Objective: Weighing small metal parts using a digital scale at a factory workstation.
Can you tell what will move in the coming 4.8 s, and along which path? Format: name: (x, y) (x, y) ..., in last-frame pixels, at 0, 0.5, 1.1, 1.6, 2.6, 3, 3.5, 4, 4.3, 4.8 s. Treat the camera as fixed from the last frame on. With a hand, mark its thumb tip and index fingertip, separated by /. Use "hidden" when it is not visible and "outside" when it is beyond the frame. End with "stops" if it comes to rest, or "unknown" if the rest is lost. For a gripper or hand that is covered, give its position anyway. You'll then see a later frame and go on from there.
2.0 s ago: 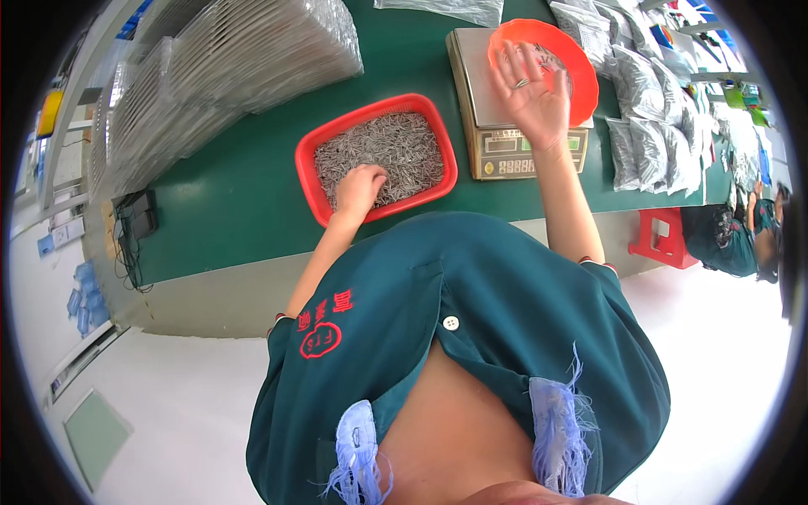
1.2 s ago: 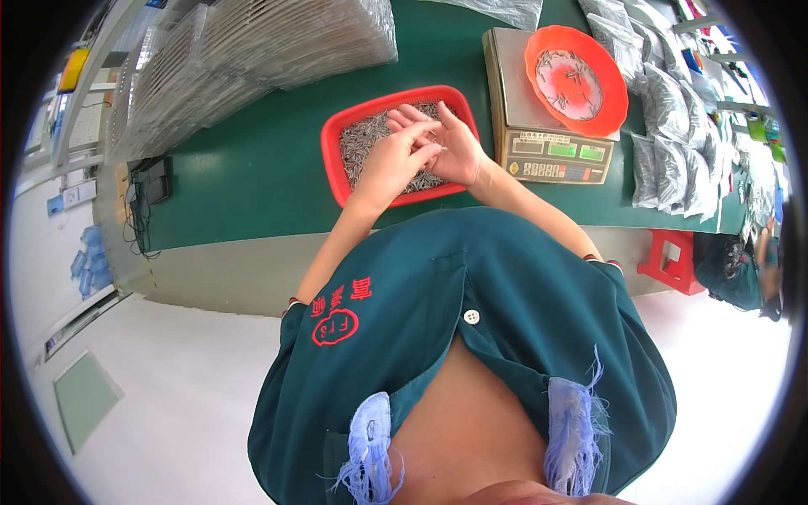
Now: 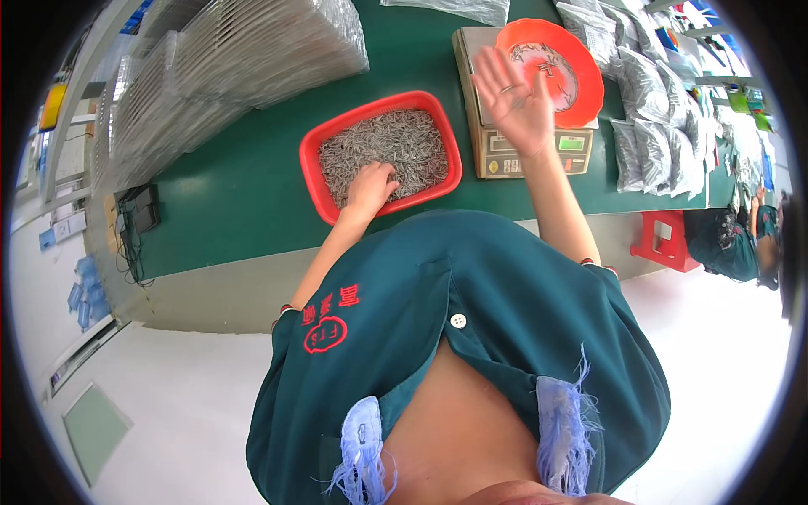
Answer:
small bunch of metal pins: hidden hidden (458, 130) (463, 138) (564, 84) hidden hidden hidden hidden hidden
small bunch of metal pins: hidden hidden hidden hidden hidden (385, 147) (424, 142) (441, 130) (451, 124) (470, 120)
left hand: (394, 183)/(389, 174) (390, 151)/(389, 146) (399, 163)/(394, 158) (382, 143)/(380, 144) (400, 185)/(396, 181) (393, 150)/(390, 147) (405, 143)/(408, 132) (392, 149)/(391, 143) (421, 140)/(413, 135) (394, 147)/(387, 145)
right hand: (542, 71)/(497, 47) (531, 59)/(492, 55) (476, 87)/(426, 77) (481, 98)/(434, 88) (607, 60)/(560, 38) (495, 63)/(447, 68) (435, 103)/(389, 104) unknown

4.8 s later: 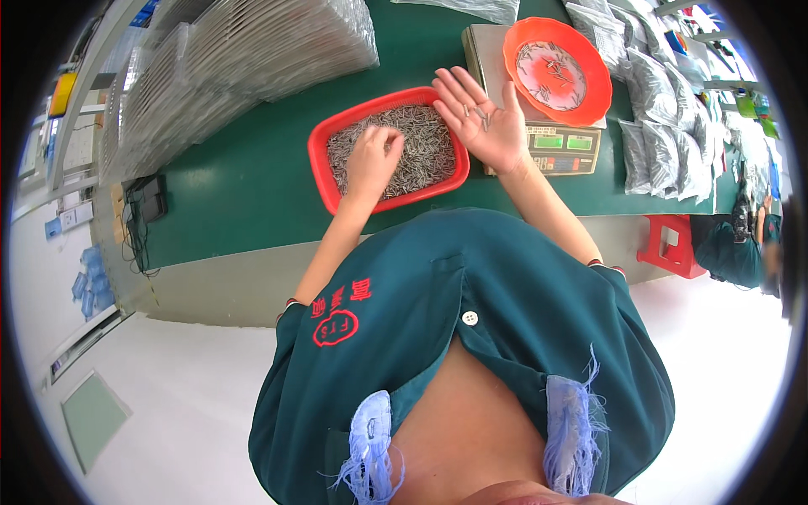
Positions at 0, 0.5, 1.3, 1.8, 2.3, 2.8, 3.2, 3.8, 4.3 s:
small bunch of metal pins: hidden hidden (434, 136) (444, 135) (454, 135) (557, 94) hidden hidden hidden
small bunch of metal pins: hidden hidden hidden hidden hidden hidden (395, 154) (434, 138) (457, 128)
left hand: (403, 142)/(395, 140) (411, 186)/(407, 179) (402, 129)/(405, 118) (413, 169)/(408, 167) (431, 138)/(426, 118) (412, 181)/(406, 174) (400, 157)/(398, 153) (409, 134)/(408, 127) (380, 131)/(376, 121)
right hand: (514, 81)/(455, 67) (634, 63)/(585, 39) (444, 98)/(395, 101) unknown

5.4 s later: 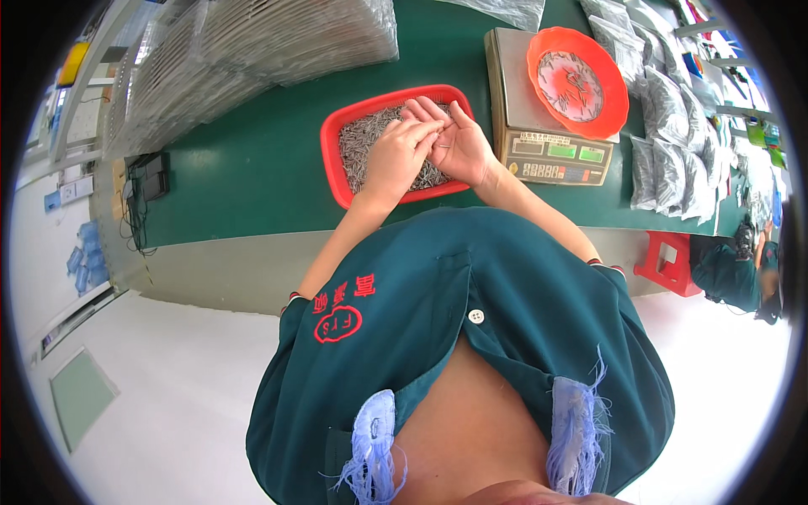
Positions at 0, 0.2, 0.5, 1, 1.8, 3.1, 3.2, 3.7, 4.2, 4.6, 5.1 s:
small bunch of metal pins: (442, 128) (440, 128) (462, 131) (468, 130) (477, 122) hidden hidden hidden hidden hidden hidden
small bunch of metal pins: hidden hidden hidden hidden hidden (450, 133) (451, 134) (455, 146) (459, 143) (464, 148) (564, 108)
left hand: (435, 137)/(439, 127) (433, 132)/(438, 118) (403, 146)/(400, 141) (410, 152)/(403, 150) (410, 130)/(405, 124) (444, 141)/(444, 133) (441, 138)/(443, 130) (427, 129)/(435, 120) (424, 133)/(426, 124) (426, 131)/(423, 126) (412, 173)/(407, 164)
right hand: (456, 101)/(415, 96) (462, 99)/(421, 93) (483, 97)/(441, 87) (490, 96)/(449, 85) (511, 91)/(465, 78) (457, 101)/(413, 107) (459, 99)/(416, 98) (463, 102)/(417, 102) (469, 97)/(418, 100) (470, 101)/(421, 107) (587, 80)/(546, 55)

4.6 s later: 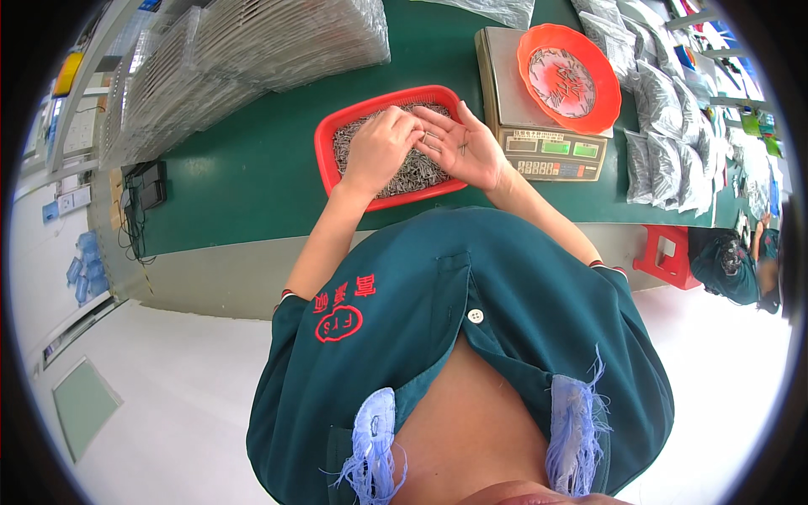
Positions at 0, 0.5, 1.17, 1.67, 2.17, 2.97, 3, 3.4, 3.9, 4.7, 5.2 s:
small bunch of metal pins: (457, 148) (556, 104) hidden hidden hidden hidden hidden hidden hidden hidden hidden
small bunch of metal pins: hidden hidden hidden (458, 137) (481, 138) (474, 130) (476, 128) (545, 98) hidden hidden hidden
left hand: (419, 132)/(416, 127) (407, 175)/(402, 166) (408, 148)/(404, 148) (417, 152)/(411, 147) (410, 155)/(409, 152) (396, 159)/(392, 148) (394, 168)/(388, 157) (411, 186)/(407, 173) (411, 184)/(409, 173) (401, 168)/(401, 164) (431, 147)/(434, 136)
right hand: (462, 101)/(412, 108) (578, 75)/(536, 52) (533, 72)/(491, 71) (467, 110)/(436, 111) (493, 112)/(461, 107) (497, 97)/(454, 87) (501, 95)/(458, 84) (575, 73)/(543, 49) (624, 45)/(586, 32) (475, 134)/(457, 137) (445, 108)/(408, 113)

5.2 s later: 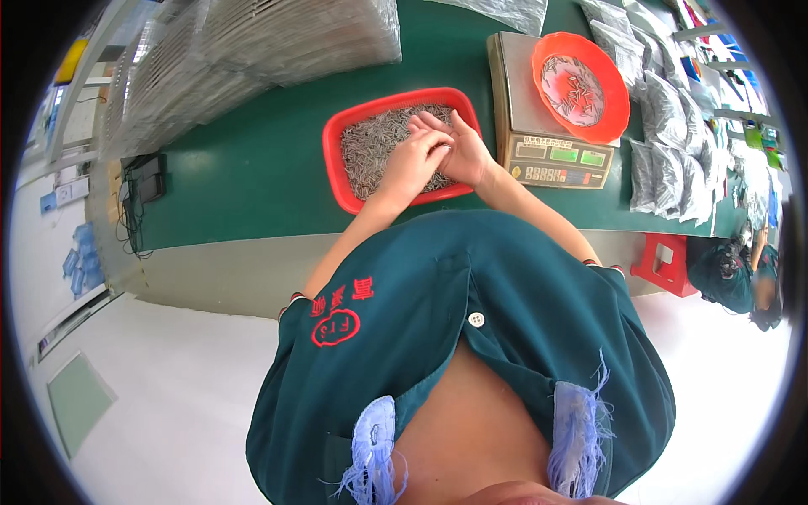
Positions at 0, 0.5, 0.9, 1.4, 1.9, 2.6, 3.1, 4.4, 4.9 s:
small bunch of metal pins: (449, 144) (460, 141) (451, 153) (451, 148) (451, 152) (463, 147) (479, 132) hidden hidden
left hand: (442, 150)/(445, 139) (397, 136)/(401, 128) (433, 144)/(435, 135) (431, 132)/(440, 123) (432, 131)/(422, 131) (388, 145)/(383, 146) (421, 176)/(416, 172) (438, 148)/(442, 140) (426, 134)/(435, 117)
right hand: (456, 110)/(418, 114) (471, 106)/(428, 103) (458, 113)/(413, 120) (459, 109)/(409, 111) (460, 108)/(410, 115) (477, 108)/(428, 106) (508, 92)/(447, 81) (469, 93)/(419, 108) (457, 103)/(414, 100)

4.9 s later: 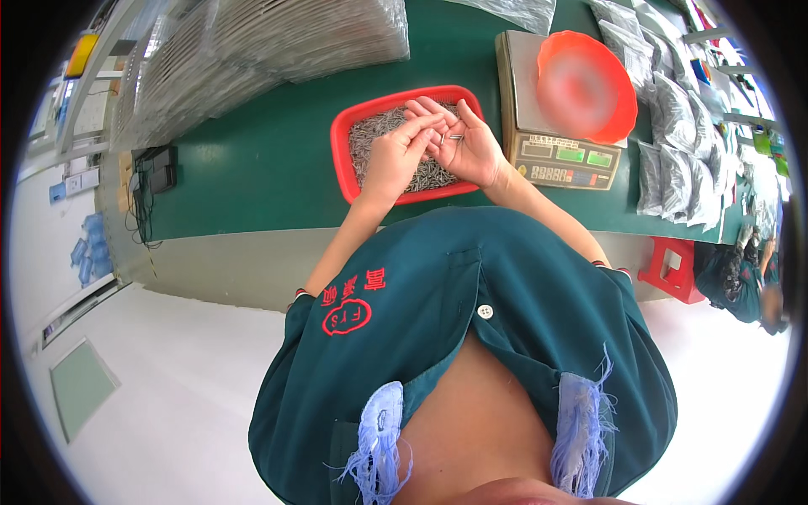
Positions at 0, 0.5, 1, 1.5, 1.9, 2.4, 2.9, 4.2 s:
small bunch of metal pins: (453, 136) (477, 136) (606, 109) hidden hidden hidden hidden hidden
small bunch of metal pins: hidden hidden hidden (448, 133) (464, 138) (466, 147) hidden hidden
left hand: (431, 131)/(441, 114) (410, 126)/(411, 115) (429, 167)/(427, 165) (443, 139)/(442, 132) (444, 139)/(449, 133) (438, 128)/(440, 117) (420, 173)/(420, 169) (415, 159)/(406, 162)
right hand: (463, 101)/(420, 97) (496, 99)/(451, 90) (643, 94)/(606, 71) (480, 100)/(435, 111) (473, 106)/(435, 102) (472, 109)/(430, 108) (589, 93)/(551, 73) (530, 208)/(532, 175)

